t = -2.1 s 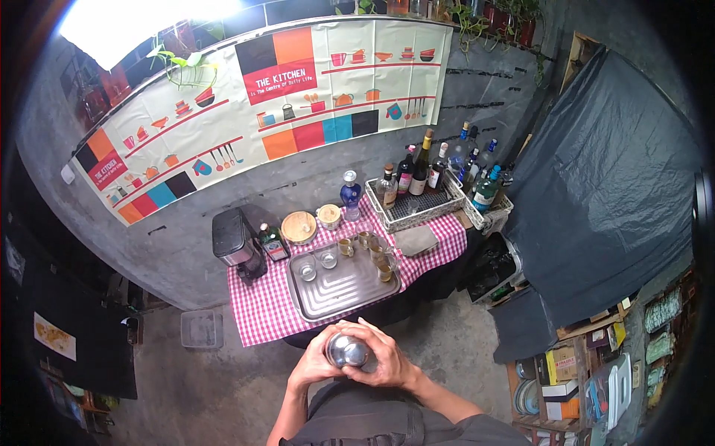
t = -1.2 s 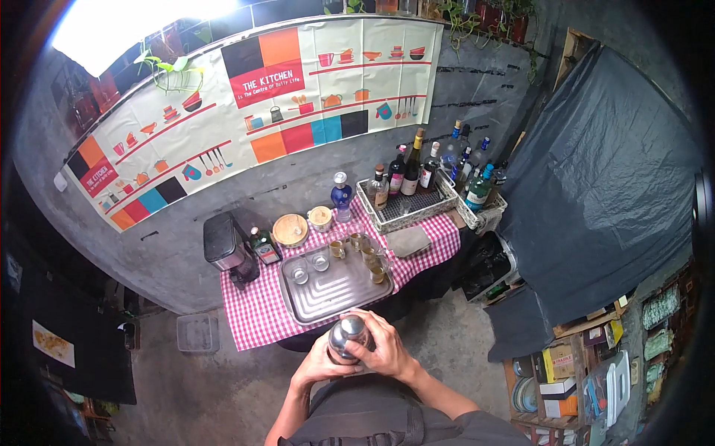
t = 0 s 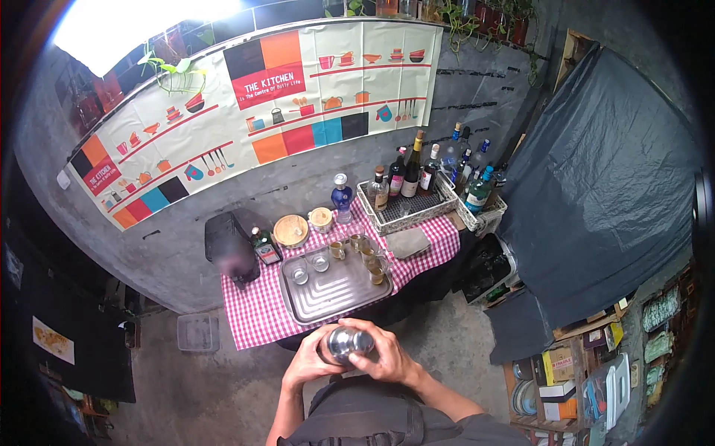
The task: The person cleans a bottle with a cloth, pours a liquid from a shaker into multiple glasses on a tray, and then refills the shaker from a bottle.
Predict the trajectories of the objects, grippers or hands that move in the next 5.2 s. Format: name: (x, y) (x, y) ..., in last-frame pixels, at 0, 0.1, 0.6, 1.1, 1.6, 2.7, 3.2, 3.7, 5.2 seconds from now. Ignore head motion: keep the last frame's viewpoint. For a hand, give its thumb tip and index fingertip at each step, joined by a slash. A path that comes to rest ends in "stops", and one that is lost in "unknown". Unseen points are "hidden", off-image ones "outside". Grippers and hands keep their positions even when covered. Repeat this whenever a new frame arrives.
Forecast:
steel cocktail shaker cup: (334, 349) (336, 352) (340, 353) (334, 349) (338, 352) hidden (335, 352) (319, 348) hidden
left hand: (351, 368)/(345, 331) (352, 371)/(347, 330) (355, 375)/(351, 337) (351, 368)/(345, 331) (352, 372)/(349, 333) (357, 371)/(351, 335) (351, 372)/(345, 337) (337, 373)/(330, 330) (330, 383)/(332, 346)
right hand: (350, 358)/(347, 322) (347, 363)/(342, 326) (344, 354)/(345, 324) (347, 356)/(345, 325) (342, 361)/(339, 327) (343, 359)/(340, 324) (344, 352)/(344, 320) (330, 354)/(331, 324) (317, 364)/(320, 335)

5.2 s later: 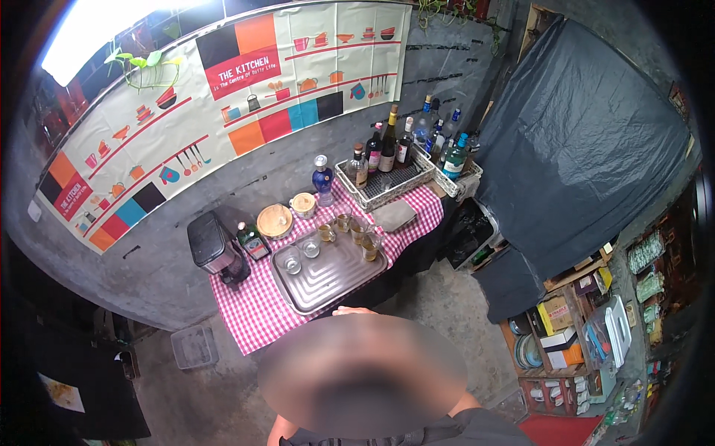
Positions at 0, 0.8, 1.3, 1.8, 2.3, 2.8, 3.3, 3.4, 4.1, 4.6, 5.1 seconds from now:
steel cocktail shaker cup: hidden hidden (378, 312) (365, 320) (359, 323) (361, 323) (360, 334) (361, 333) (364, 337) (368, 337) (371, 348)
domed steel shaker lid: hidden (376, 288) (380, 298) (376, 315) (371, 306) (360, 302) (370, 331) (373, 322) (382, 324) (374, 313) (372, 342)
left hand: (357, 366)/(349, 327) (394, 337)/(379, 301) (398, 328)/(379, 292) (381, 337)/(363, 296) (379, 344)/(359, 306) (383, 341)/(364, 304) (380, 344)/(362, 309) (384, 348)/(367, 312) (383, 352)/(363, 315) (392, 353)/(375, 319) (392, 358)/(375, 328)
right hand: (343, 348)/(338, 318) (378, 317)/(369, 286) (387, 317)/(375, 282) (381, 334)/(368, 295) (372, 332)/(359, 297) (366, 331)/(355, 295) (373, 349)/(358, 317) (373, 343)/(360, 309) (381, 343)/(369, 311) (375, 340)/(363, 309) (378, 357)/(362, 325)

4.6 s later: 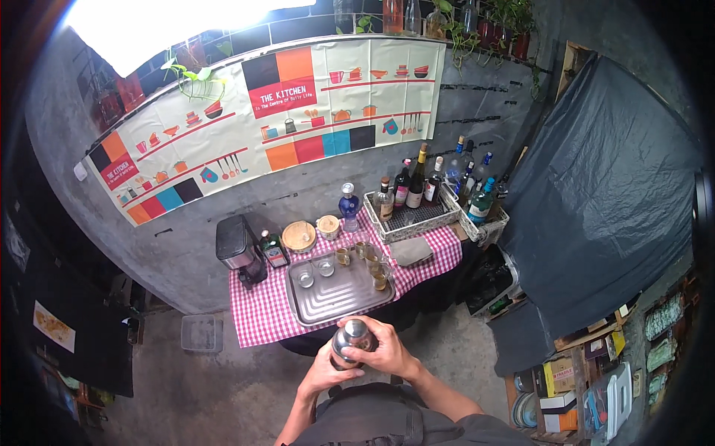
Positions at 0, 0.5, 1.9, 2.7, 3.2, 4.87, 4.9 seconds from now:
domed steel shaker lid: (355, 332) (345, 358) hidden hidden (360, 344) (343, 349) (344, 353)
right hand: (346, 355)/(344, 325) (344, 371)/(337, 338) (341, 366)/(333, 333) (345, 360)/(341, 329) (350, 354)/(345, 323) (341, 358)/(335, 325) (342, 364)/(333, 330)

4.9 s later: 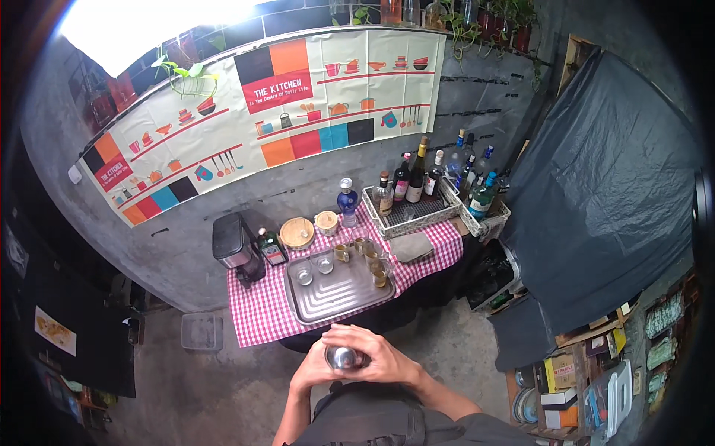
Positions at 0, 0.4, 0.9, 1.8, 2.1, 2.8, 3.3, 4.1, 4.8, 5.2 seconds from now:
domed steel shaker lid: (343, 357) (348, 358) (359, 345) (348, 346) (350, 338) (355, 335) (351, 356) (358, 358) hidden hidden
right hand: (341, 368)/(331, 334) (346, 365)/(336, 334) (351, 360)/(344, 327) (345, 365)/(336, 333) (345, 359)/(339, 328) (347, 354)/(342, 324) (349, 367)/(338, 337) stops

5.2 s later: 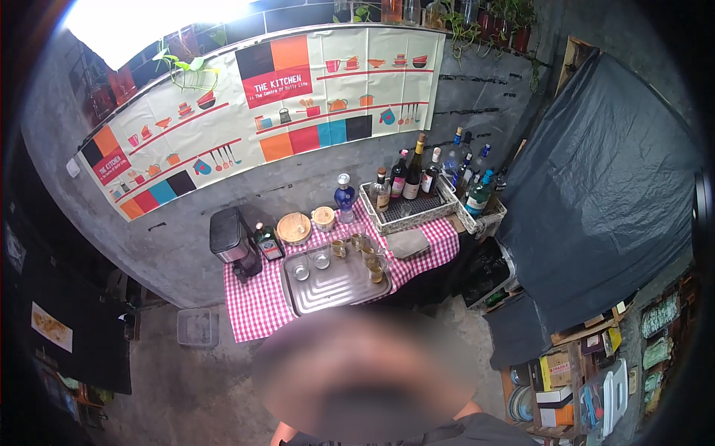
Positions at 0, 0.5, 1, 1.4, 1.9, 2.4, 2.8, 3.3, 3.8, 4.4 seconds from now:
steel cocktail shaker cup: hidden (339, 352) (344, 345) (344, 349) (338, 350) (333, 352) (333, 349) (348, 351) (357, 365) (352, 337)
domed steel shaker lid: hidden (357, 347) (357, 328) (351, 334) (342, 338) (333, 342) (333, 339) (346, 335) (393, 367) (412, 286)
left hand: (358, 372)/(353, 337) (358, 372)/(352, 337) (363, 368)/(355, 332) (362, 368)/(354, 333) (358, 364)/(348, 332) (347, 366)/(339, 337) (346, 362)/(346, 335) (351, 374)/(371, 345) (352, 383)/(367, 353) (360, 354)/(359, 327)
right hand: (349, 363)/(338, 332) (355, 360)/(347, 331) (352, 344)/(346, 315) (347, 352)/(341, 320) (346, 361)/(335, 327) (320, 362)/(328, 330) (318, 351)/(334, 327) (336, 362)/(346, 333) (424, 366)/(408, 361) (425, 277)/(419, 284)

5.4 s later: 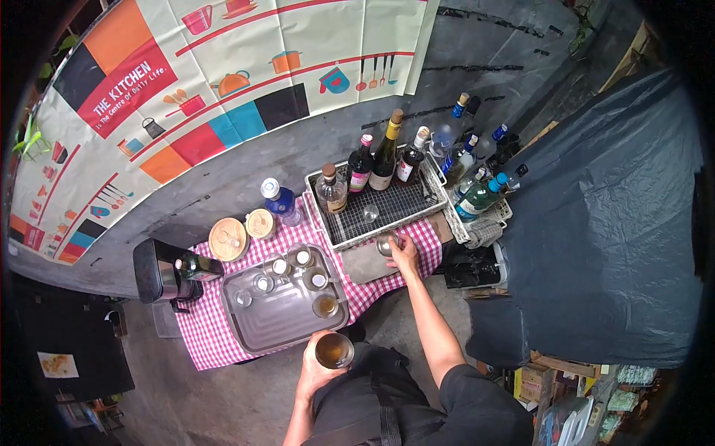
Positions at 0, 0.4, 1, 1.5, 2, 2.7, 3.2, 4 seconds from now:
steel cocktail shaker cup: (334, 351) (335, 349) (337, 349) (341, 347) (347, 342) (319, 363) (321, 363) (357, 314)
domed steel shaker lid: (389, 243) (391, 239) (403, 240) stops
left hand: (351, 366)/(335, 335) (356, 363)/(339, 334) (355, 364)/(338, 334) (355, 363)/(340, 331) (359, 360)/(344, 326) (323, 377)/(322, 345) (290, 369)/(286, 343) (284, 346)/(271, 322)
right hand: (392, 235)/(405, 233) (400, 240)/(408, 232) (410, 246)/(416, 233) (415, 254)/(426, 241) (345, 371)/(339, 319) (304, 381)/(316, 345) (302, 373)/(328, 346) (347, 323)/(366, 299)

